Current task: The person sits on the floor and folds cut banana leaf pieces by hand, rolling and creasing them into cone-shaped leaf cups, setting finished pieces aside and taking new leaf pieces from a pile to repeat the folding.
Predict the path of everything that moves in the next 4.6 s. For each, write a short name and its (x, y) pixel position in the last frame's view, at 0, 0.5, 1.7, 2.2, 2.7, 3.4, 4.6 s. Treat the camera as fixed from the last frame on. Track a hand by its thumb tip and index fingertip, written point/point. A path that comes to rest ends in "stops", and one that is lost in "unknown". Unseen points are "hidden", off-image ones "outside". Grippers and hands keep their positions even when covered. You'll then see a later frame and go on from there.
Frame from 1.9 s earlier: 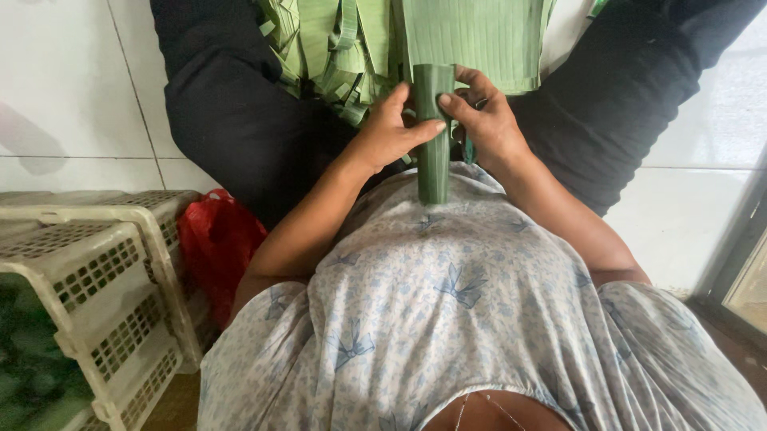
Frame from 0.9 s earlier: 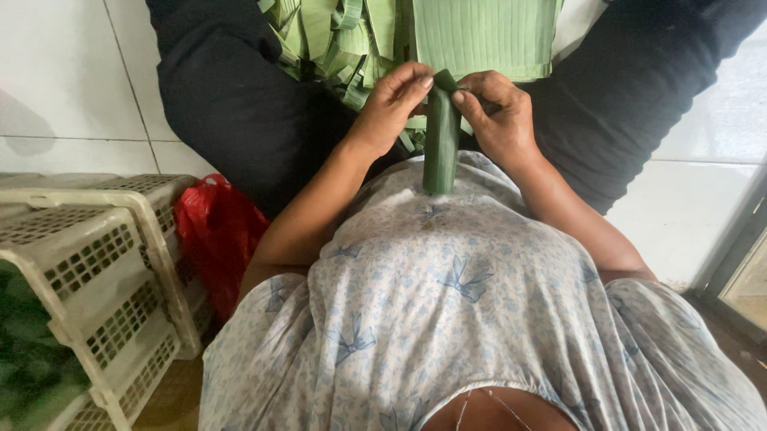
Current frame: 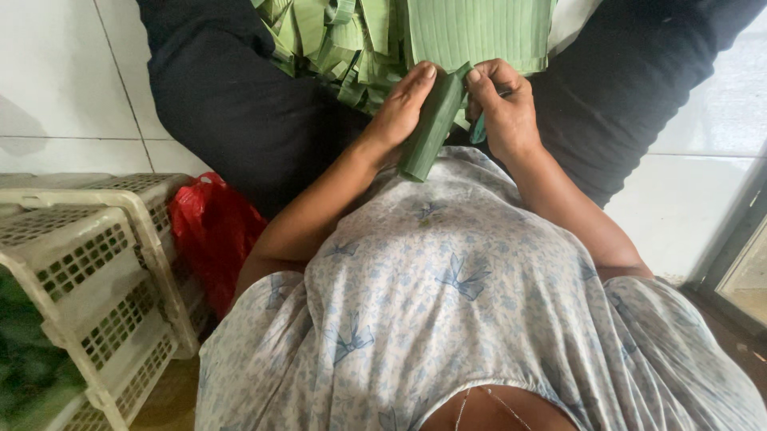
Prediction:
rolled banana leaf packet: (435, 123) (410, 147) (420, 101) (447, 113) (437, 149) (437, 154) (421, 134)
small teal stapler: (478, 127) (461, 129) (504, 86) (492, 118) (481, 147) hidden (460, 129)
left hand: (429, 71)/(443, 85) (430, 97)/(430, 98) (389, 58)/(430, 53) (450, 117)/(439, 60) (432, 113)/(440, 105) (437, 142)/(421, 113) (427, 97)/(427, 101)
right hand: (473, 79)/(470, 85) (440, 146)/(453, 96) (472, 84)/(484, 41) (464, 123)/(472, 113) (458, 107)/(462, 102) (445, 137)/(450, 123) (439, 135)/(446, 99)

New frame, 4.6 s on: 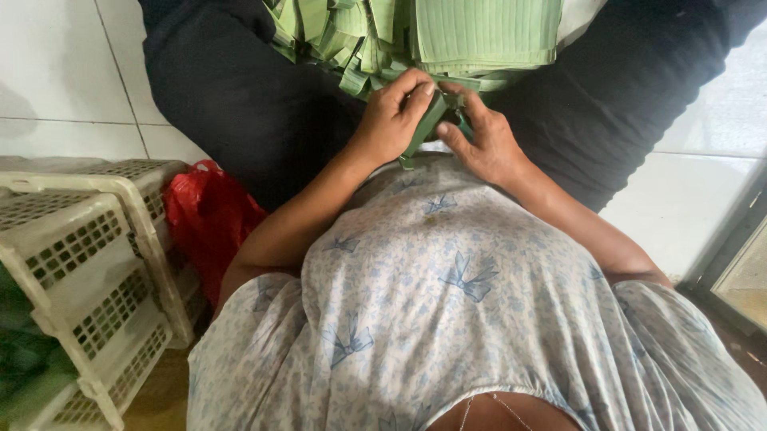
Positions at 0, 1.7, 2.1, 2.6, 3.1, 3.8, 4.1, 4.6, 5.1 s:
small teal stapler: (463, 122) (463, 101) (462, 91) (460, 78) (459, 63) (463, 45) (468, 52) (474, 44) (472, 44)
pale green banana leaf strip: hidden hidden hidden (383, 38) (418, 22) outside outside outside (439, 11)
left hand: (430, 88)/(430, 93) (116, 94)/(68, 65) (373, 44)/(369, 41) (397, 22)/(376, 33) (404, 60)/(386, 58) outside outside outside outside
right hand: (441, 128)/(449, 91) (449, 104)/(456, 79) (458, 91)/(450, 70) (459, 90)/(456, 74) outside/(430, 10) outside outside outside outside

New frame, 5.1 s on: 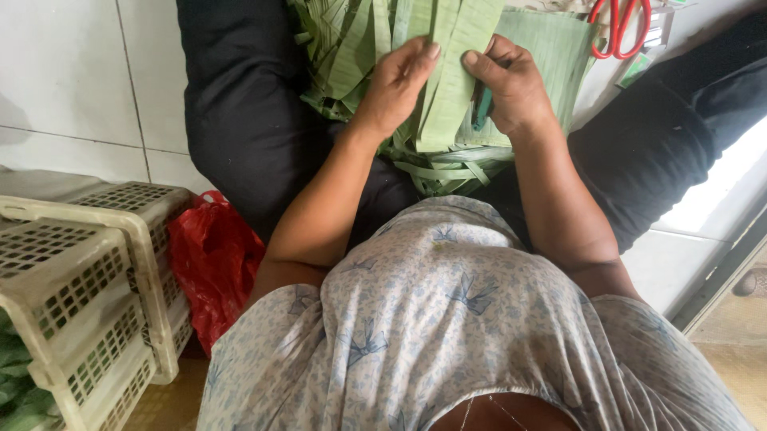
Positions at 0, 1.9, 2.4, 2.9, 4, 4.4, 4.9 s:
small teal stapler: (482, 105) hidden (525, 54) hidden hidden hidden hidden
pale green banana leaf strip: (455, 72) (407, 70) (428, 74) (427, 86) (440, 104) (435, 111) hidden
short banana leaf roll: hidden hidden (477, 24) (428, 50) (455, 88) (451, 99) (457, 90)
left hand: (433, 45)/(446, 45) (401, 65)/(417, 52) (397, 45)/(438, 48) (414, 41)/(432, 43) (450, 70)/(461, 73) (441, 84)/(457, 78) (458, 94)/(452, 81)

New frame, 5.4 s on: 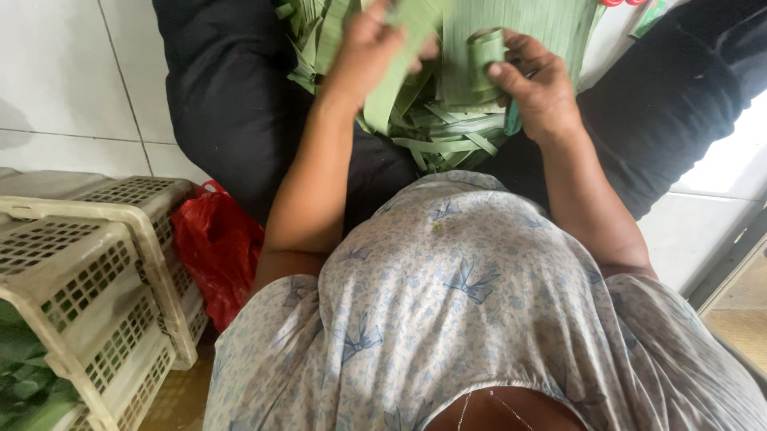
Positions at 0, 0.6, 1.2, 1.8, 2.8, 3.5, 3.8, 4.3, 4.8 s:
small teal stapler: (513, 114) (512, 81) (512, 85) (498, 87) hidden hidden hidden (487, 137) hidden
short banana leaf roll: (487, 63) (507, 24) (498, 33) (488, 30) hidden hidden hidden hidden hidden
narrow banana leaf strip: (399, 60) (362, 26) (362, 26) (362, 26) hidden hidden hidden hidden hidden
wide banana leaf wrapper: (509, 36) (474, 46) (481, 44) (458, 53) (447, 84) (446, 81) (447, 99) (450, 128) (451, 151)
left hand: (403, 21)/(410, 14) (443, 5)/outside outside (422, 1)/outside (455, 89)/(452, 58) (452, 82)/(445, 34) (455, 96)/(450, 63) (449, 77)/(451, 76) (451, 102)/(460, 95)
right hand: (493, 67)/(496, 36) (516, 16)/(517, 14) (512, 28)/(509, 12) (505, 28)/(506, 8) (471, 82)/(466, 72) (451, 99)/(467, 59) (470, 98)/(473, 75) (466, 78)/(470, 84) (465, 110)/(467, 90)

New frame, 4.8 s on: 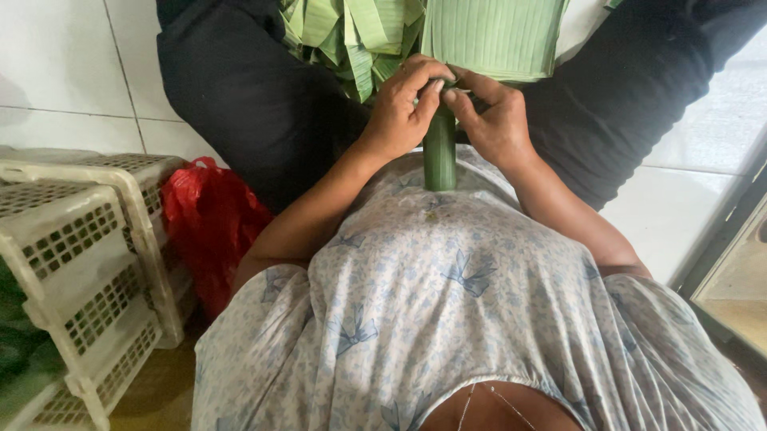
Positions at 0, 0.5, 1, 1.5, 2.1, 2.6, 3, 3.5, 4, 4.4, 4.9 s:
small teal stapler: hidden hidden hidden (461, 116) (451, 135) (477, 112) (496, 118) (503, 121) (498, 130) (494, 137) (489, 145)
wide banana leaf wrapper: (440, 134) (444, 134) (449, 131) (411, 141) (405, 162) (409, 148) (443, 74) (450, 129) (441, 158) stops
left hand: (438, 83)/(446, 75) (453, 100)/(445, 78) (445, 76)/(455, 82) (430, 89)/(430, 96) (440, 116)/(435, 114) (436, 99)/(435, 101) (438, 86)/(435, 30) (454, 113)/(454, 82) (438, 127)/(446, 119) (442, 124)/(441, 115) (445, 128)/(438, 123)
right hand: (453, 95)/(454, 76) (462, 97)/(461, 88) (473, 76)/(477, 80) (447, 124)/(451, 88) (434, 150)/(451, 120) (455, 117)/(466, 73) (470, 118)/(481, 83) (476, 108)/(481, 89) (460, 122)/(458, 116) (454, 138)/(457, 127) (460, 140)/(465, 130)

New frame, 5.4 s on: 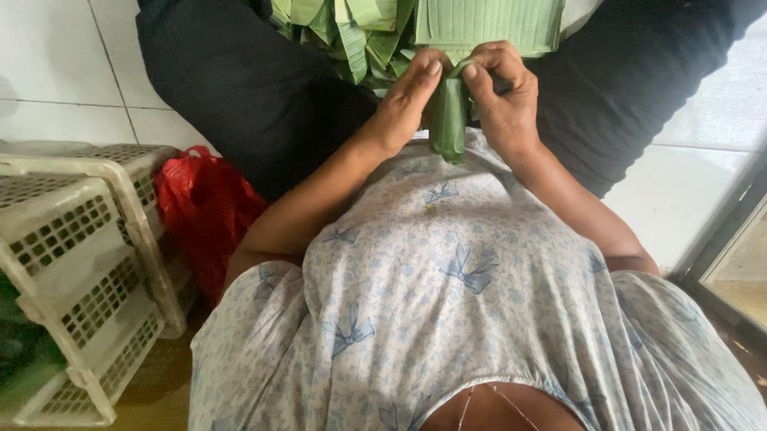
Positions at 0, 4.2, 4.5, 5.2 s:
left hand: (441, 71)/(450, 76) outside outside outside

